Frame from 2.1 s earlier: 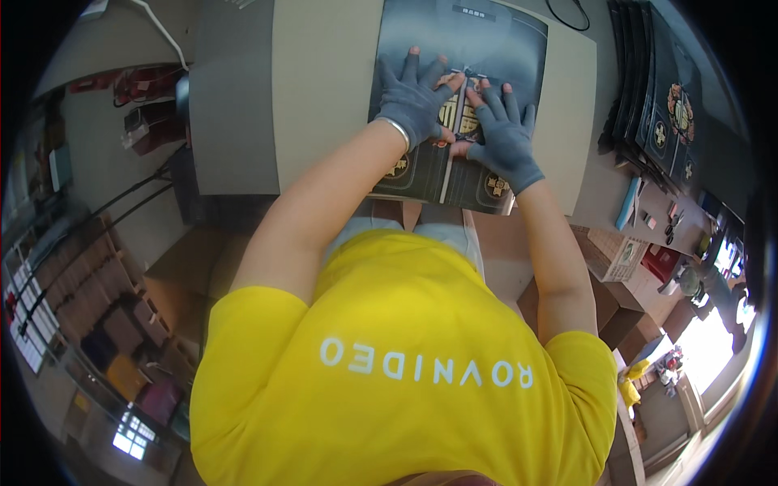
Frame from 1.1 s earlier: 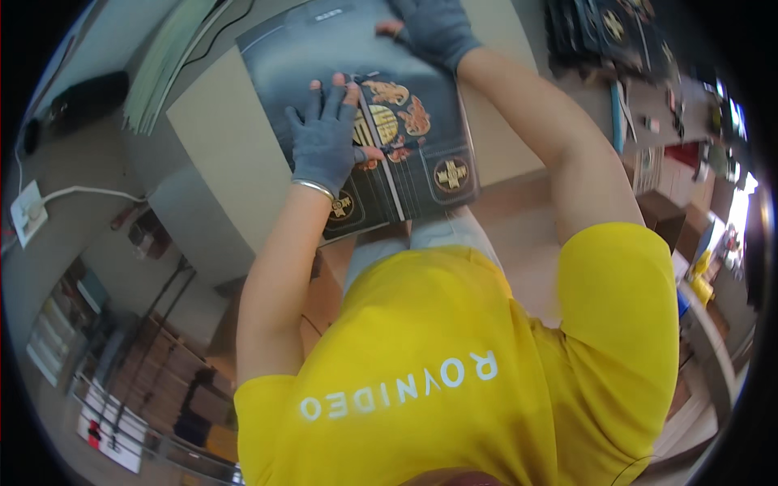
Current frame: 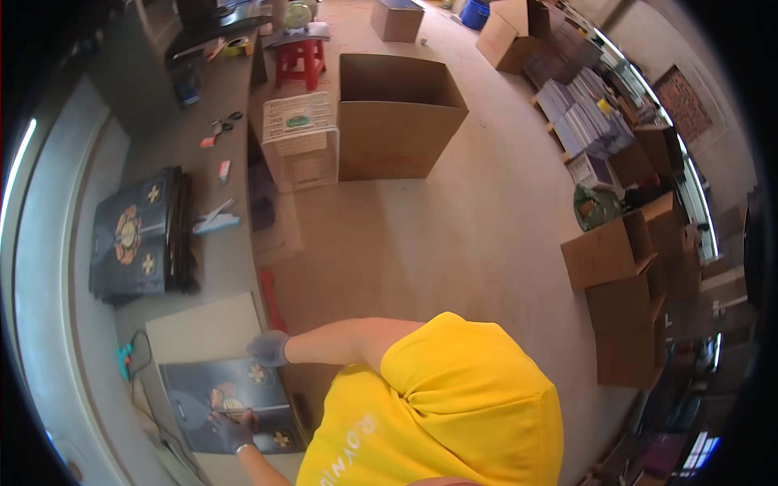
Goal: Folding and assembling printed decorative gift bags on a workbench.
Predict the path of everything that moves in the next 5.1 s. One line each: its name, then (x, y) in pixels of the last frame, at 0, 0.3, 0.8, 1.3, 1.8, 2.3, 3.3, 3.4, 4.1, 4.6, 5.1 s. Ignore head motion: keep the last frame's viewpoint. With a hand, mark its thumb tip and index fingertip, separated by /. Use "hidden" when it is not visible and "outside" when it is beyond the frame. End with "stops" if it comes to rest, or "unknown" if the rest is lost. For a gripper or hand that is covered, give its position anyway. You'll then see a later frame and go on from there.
black jacket-print paper bag sheet with tan backing: (229, 403) (222, 405) (218, 390) (233, 389) (139, 284) (124, 238) stops
black jacket-print paper bag sheet with tan backing: (204, 333) (204, 333) (204, 333) (204, 333) (204, 333) (204, 333) (230, 406) (230, 406) (233, 428) (218, 418) (230, 406)
left hand: (251, 415)/(211, 411) (244, 417)/(206, 412) (238, 413)/(205, 405) (254, 399)/(228, 387) (263, 446)/(244, 455) (259, 391)/(241, 398) (309, 461)/(311, 484) (311, 464)/outside outside/(289, 483) (252, 464)/(238, 475) (277, 426)/(231, 428)
right hand: (260, 369)/(257, 353) (251, 367)/(262, 365) (250, 368)/(264, 368) (277, 377)/(275, 375) (190, 246)/(190, 247) (185, 216)/(193, 201) (239, 298)/(218, 281) (238, 297)/(219, 279) (216, 273)/(212, 274) (222, 308)/(218, 306) (207, 293)/(203, 293)

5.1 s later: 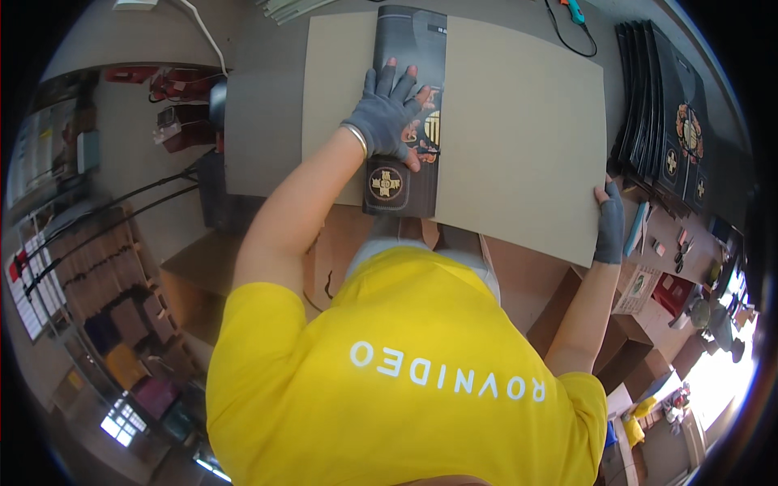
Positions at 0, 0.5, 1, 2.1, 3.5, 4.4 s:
black jacket-print paper bag sheet with tan backing: (474, 131) (477, 131) (477, 135) (458, 125) (462, 126) (456, 120)
left hand: (414, 165)/(425, 89) (412, 172)/(429, 85) (418, 153)/(434, 84) (416, 173)/(433, 88) (413, 171)/(433, 89) (449, 157)/(449, 86)
right hand: (598, 184)/(595, 168) (588, 181)/(587, 167) (587, 181)/(591, 168) (452, 129)/(473, 86) (448, 131)/(457, 87) (449, 126)/(460, 88)

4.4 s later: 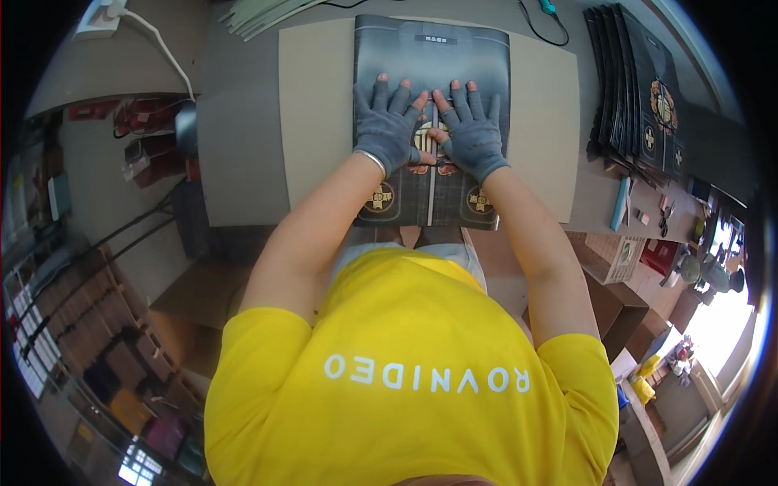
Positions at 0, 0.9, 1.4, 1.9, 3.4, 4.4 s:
left hand: (435, 161)/(428, 90) (425, 160)/(417, 92) (432, 161)/(420, 91) (402, 77)/(394, 29) (411, 50)/(387, 10) (385, 221)/(391, 187)
right hand: (430, 130)/(437, 90) (452, 205)/(458, 157) (428, 113)/(430, 89) (418, 124)/(429, 85) (414, 149)/(433, 106) (489, 205)/(500, 185)

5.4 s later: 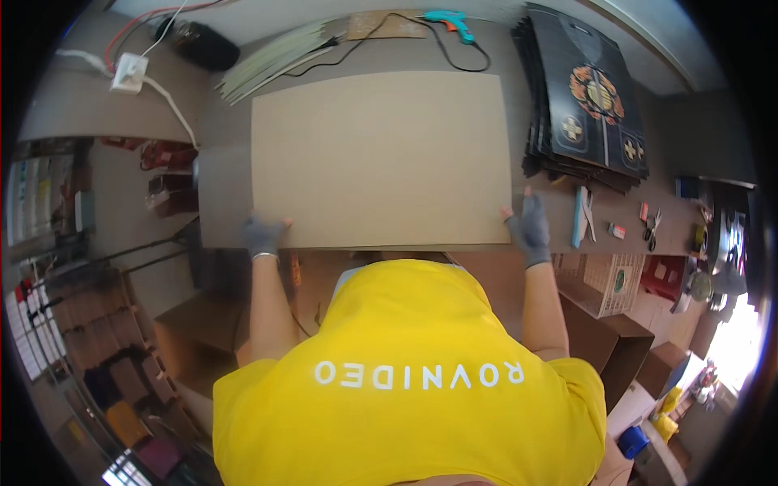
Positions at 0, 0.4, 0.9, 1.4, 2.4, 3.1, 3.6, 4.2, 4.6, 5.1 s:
left hand: (291, 220)/(253, 210) (293, 216)/(257, 208) (266, 178)/(262, 161) (356, 173)/(356, 140) unknown
right hand: (515, 203)/(533, 187) (518, 196)/(521, 185) (520, 210)/(522, 175) (528, 171)/(517, 153) (449, 145)/(478, 115) (382, 169)/(384, 135) (382, 180)/(382, 140) (382, 182)/(381, 141) unknown

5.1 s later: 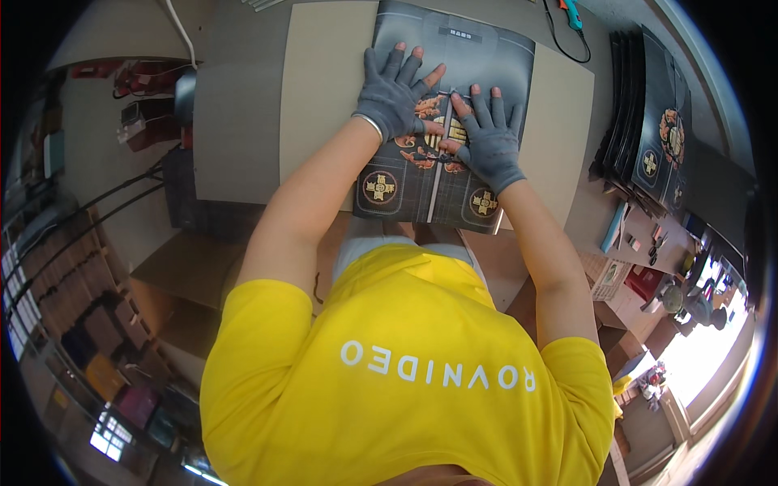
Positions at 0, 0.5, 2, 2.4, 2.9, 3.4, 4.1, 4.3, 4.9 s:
black jacket-print paper bag sheet with tan backing: (446, 117) (447, 115) (439, 122) (446, 119) (443, 127) (445, 123) (470, 135) stops
right hand: (442, 145)/(455, 96) (442, 145)/(455, 96) (459, 218)/(466, 187) (443, 99)/(453, 71) (445, 100)/(456, 72) (427, 115)/(426, 92) (467, 143)/(468, 140) (425, 156)/(438, 160) (426, 159)/(437, 161)

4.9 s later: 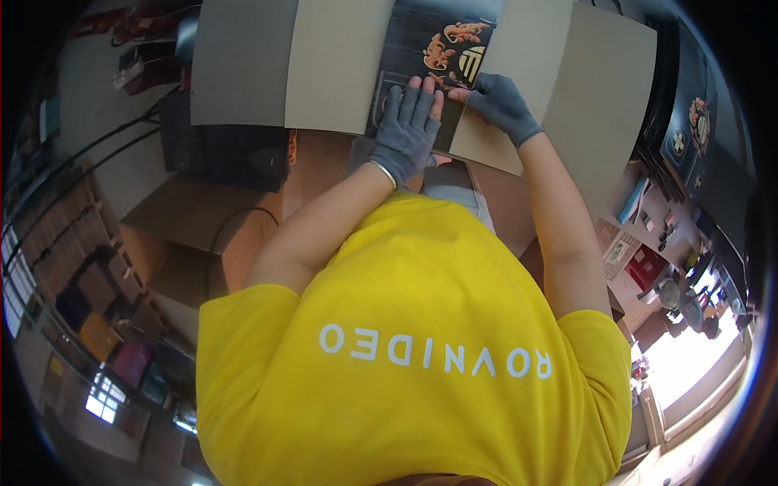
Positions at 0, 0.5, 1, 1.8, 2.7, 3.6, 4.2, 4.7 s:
black jacket-print paper bag sheet with tan backing: (504, 75) (505, 70) (502, 54) (502, 59) (478, 58) (477, 58) (471, 59) (471, 59)
right hand: (451, 93)/(462, 98) (452, 97)/(471, 103) (335, 79)/(315, 50) (338, 158)/(296, 137) (500, 119)/(538, 70) (451, 111)/(472, 58) (497, 36)/(537, 10) (507, 50)/(530, 9)

